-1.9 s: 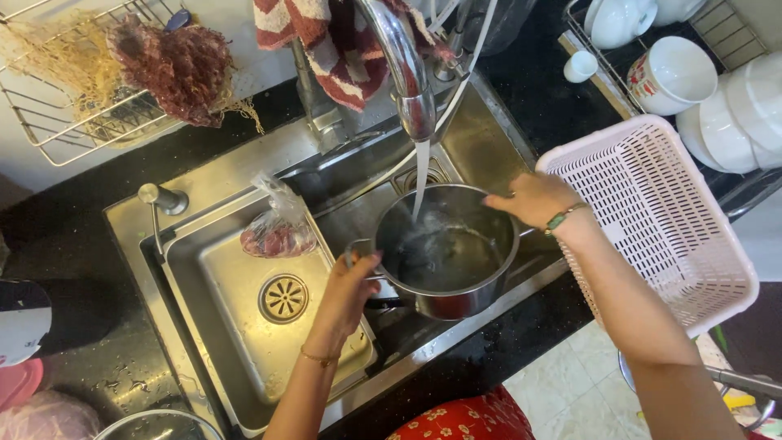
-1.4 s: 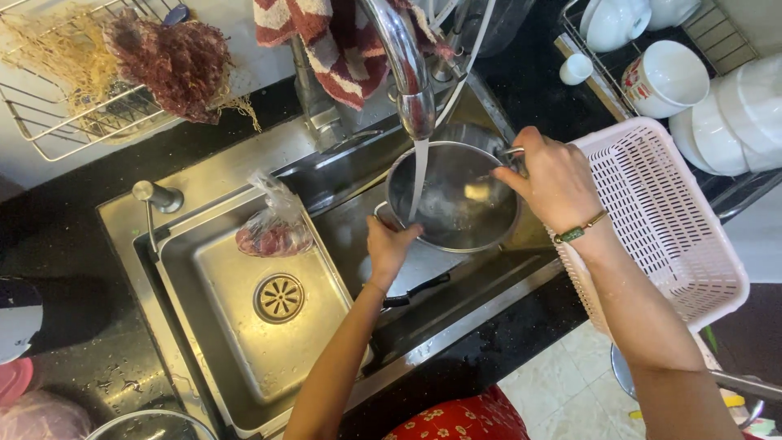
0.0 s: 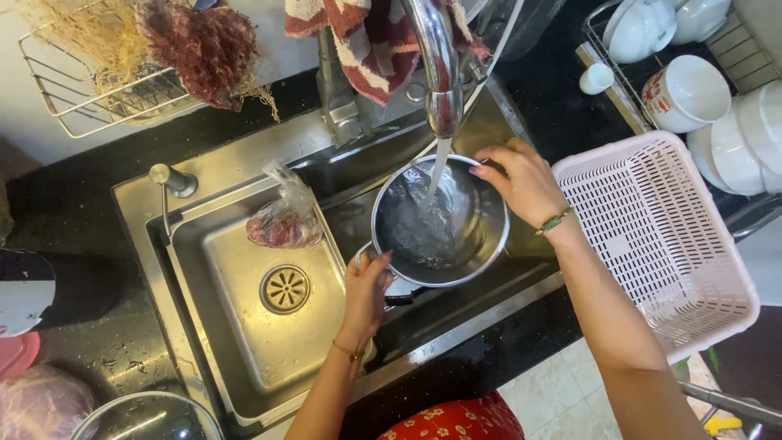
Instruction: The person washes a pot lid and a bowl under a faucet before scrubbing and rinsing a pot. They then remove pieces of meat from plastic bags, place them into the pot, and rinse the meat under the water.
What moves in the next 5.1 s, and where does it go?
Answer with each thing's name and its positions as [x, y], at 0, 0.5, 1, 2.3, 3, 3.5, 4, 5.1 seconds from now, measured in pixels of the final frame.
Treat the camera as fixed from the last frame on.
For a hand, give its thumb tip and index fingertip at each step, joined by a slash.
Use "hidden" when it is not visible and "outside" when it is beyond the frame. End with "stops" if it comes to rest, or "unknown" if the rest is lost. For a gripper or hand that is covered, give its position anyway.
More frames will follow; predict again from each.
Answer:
stainless steel pot: [440, 221] [403, 212] [430, 198] [424, 191] [406, 229] [420, 246] [422, 248] [457, 209]
left hand: [386, 256]/[369, 267] [425, 283]/[423, 283] [444, 270]/[437, 267] [384, 205]/[369, 193] [366, 211]/[382, 206] [419, 232]/[411, 204] [421, 201]/[423, 203] [422, 215]/[392, 198]
right hand: [475, 170]/[481, 156] [416, 203]/[415, 191] [444, 195]/[443, 188] [460, 191]/[462, 188] [411, 214]/[414, 179] [427, 221]/[420, 211] [422, 215]/[415, 188] [515, 202]/[515, 189]

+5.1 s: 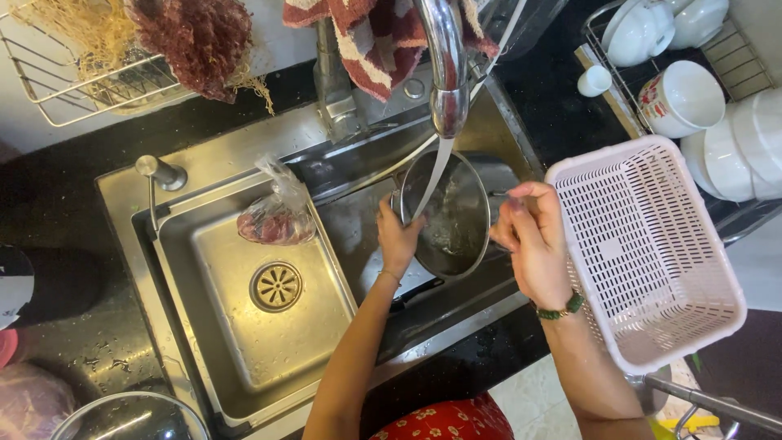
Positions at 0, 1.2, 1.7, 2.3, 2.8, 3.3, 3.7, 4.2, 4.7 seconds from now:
stainless steel pot: [455, 211] [429, 216] [436, 203] [395, 229] [358, 251] [335, 285] [341, 318] [313, 297] [284, 325]
glass pot lid: [132, 422] [132, 422] [132, 422] [132, 422] [132, 422] [132, 422] [132, 422] [132, 422] outside
left hand: [418, 215]/[388, 198] [362, 240]/[344, 248] [386, 241]/[361, 248] [395, 289]/[374, 306] [353, 337]/[353, 339] [325, 372]/[322, 381] [305, 424]/[304, 424] outside outside
right hand: [514, 207]/[515, 194] [506, 175]/[506, 158] [534, 155]/[532, 156] [446, 184]/[433, 185] [404, 144]/[380, 146] [399, 155]/[384, 138] [426, 279]/[415, 232] [372, 309]/[371, 257] [333, 344]/[327, 333]

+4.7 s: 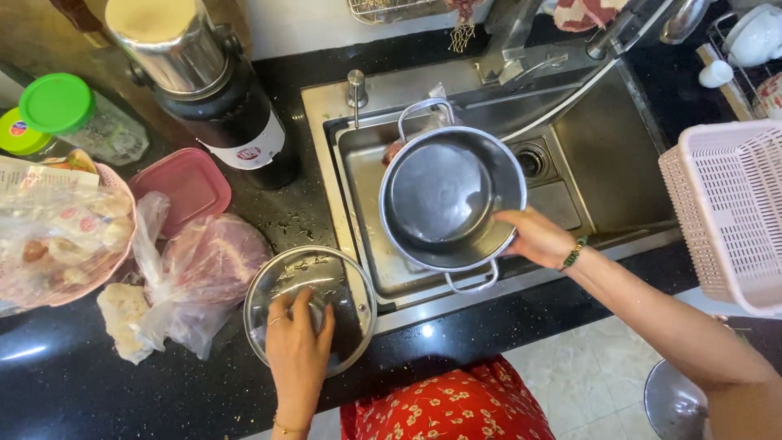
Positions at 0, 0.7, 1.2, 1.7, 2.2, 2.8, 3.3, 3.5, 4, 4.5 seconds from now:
stainless steel pot: [452, 198] [368, 262] [379, 272] [486, 218] [594, 161] [545, 187] [542, 180] [497, 193] [417, 221] [417, 220]
glass pot lid: [310, 310] [338, 281] [340, 278] [300, 306] [328, 309] [330, 322] [310, 333] [302, 341] [281, 336] [281, 336]
left hand: [329, 308]/[307, 289] [352, 282]/[334, 258] [360, 276]/[347, 251] [325, 299]/[313, 277] [352, 304]/[341, 281] [350, 315]/[336, 299] [327, 326]/[310, 312] [319, 334]/[303, 320] [249, 327]/[210, 313] [178, 295]/[164, 281]
right hand: [497, 213]/[482, 212] [417, 267]/[405, 277] [426, 285]/[412, 286] [526, 255]/[513, 242] [636, 213]/[690, 175] [582, 210]/[585, 194] [577, 210]/[564, 207] [541, 221]/[530, 227] [458, 242]/[446, 242] [453, 243]/[449, 230]

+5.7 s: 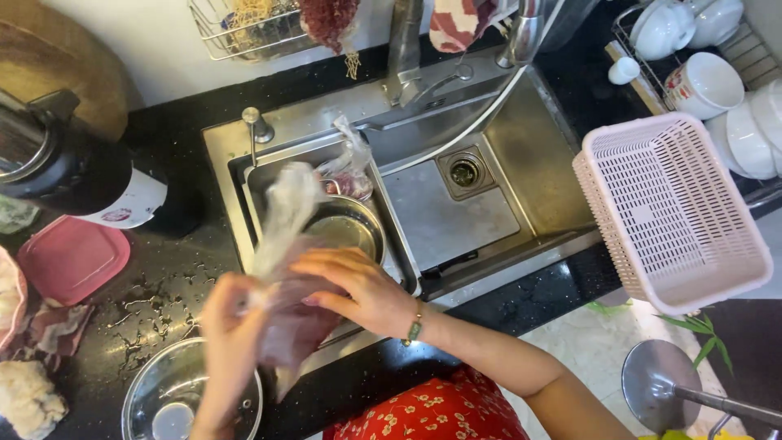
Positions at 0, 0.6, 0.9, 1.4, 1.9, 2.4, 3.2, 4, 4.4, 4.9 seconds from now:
large clear plastic bag: [291, 299] [385, 244] [382, 258] [373, 252] [376, 255] [367, 255] [371, 250] [370, 255] stops
large piece of raw meat: [299, 320] [395, 252] [389, 265] [379, 257] [380, 261] [372, 260] stops
left hand: [273, 292]/[261, 294] [304, 222]/[298, 209] [347, 251]/[362, 235] [335, 236]/[336, 236] [353, 239]/[349, 242] [346, 242]/[342, 239] [340, 246]/[339, 239] [333, 241]/[334, 240] [341, 250]/[346, 245] [343, 265]/[345, 262]
right hand: [322, 294]/[306, 269] [398, 236]/[394, 239] [397, 242]/[390, 243] [393, 239]/[391, 244] [374, 236]/[376, 233] [368, 228]/[371, 226] [359, 220]/[363, 220] [374, 212]/[377, 209] [382, 210]/[384, 212] [367, 235]/[367, 231]

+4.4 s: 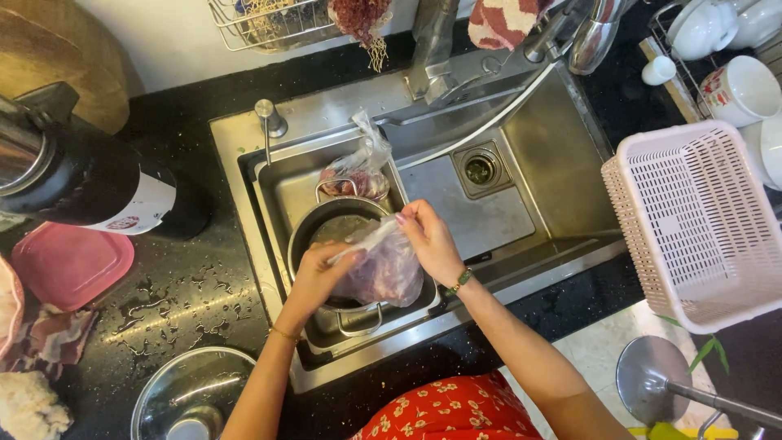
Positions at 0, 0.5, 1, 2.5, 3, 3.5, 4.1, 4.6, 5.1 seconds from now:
large clear plastic bag: [384, 264] [384, 267] [384, 265] [359, 260] [361, 249] [348, 252] [340, 247] [324, 235] [320, 235]
large piece of raw meat: [387, 270] [387, 273] [388, 271] [360, 261] [359, 255] [353, 254] [351, 261] stops
left hand: [355, 260]/[359, 253] [358, 277]/[359, 273] [354, 269]/[350, 269] [302, 268]/[291, 250] [346, 286]/[330, 270] [314, 285]/[322, 289] [296, 247]/[311, 252] [260, 234]/[258, 223] [340, 265]/[297, 221]
right hand: [401, 219]/[403, 220] [386, 247]/[384, 242] [399, 238]/[394, 227] [398, 306]/[396, 307] [400, 228]/[394, 221] [370, 300]/[379, 260] [356, 285]/[348, 236] [374, 238]/[367, 201] [355, 231]/[345, 199]

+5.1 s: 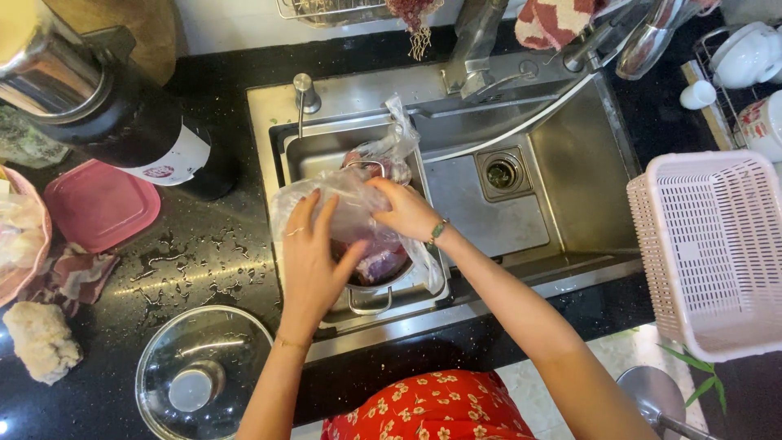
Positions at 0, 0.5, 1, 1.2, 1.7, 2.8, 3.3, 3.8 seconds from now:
stainless steel pot: [368, 242] [368, 242] [368, 242] [368, 242] [378, 235] [488, 193] [466, 202] [467, 205]
large clear plastic bag: [342, 214] [366, 216] [315, 216] [304, 224] [289, 234] [357, 215] stops
large piece of raw meat: [374, 248] [374, 248] [374, 248] [374, 248] [381, 240] [485, 198] [464, 206] [463, 208]
left hand: [360, 244]/[324, 195] [352, 228]/[338, 197] [306, 225]/[297, 199] [295, 236]/[278, 209] [287, 247]/[273, 218] [355, 222]/[352, 206] [353, 226]/[350, 213] [348, 226]/[348, 217]
right hand: [375, 215]/[369, 183] [373, 218]/[364, 193] [424, 238]/[429, 220] [418, 275]/[415, 262] [401, 270]/[390, 270] [509, 224]/[499, 227] [491, 229]/[484, 232] [516, 168]/[537, 137]

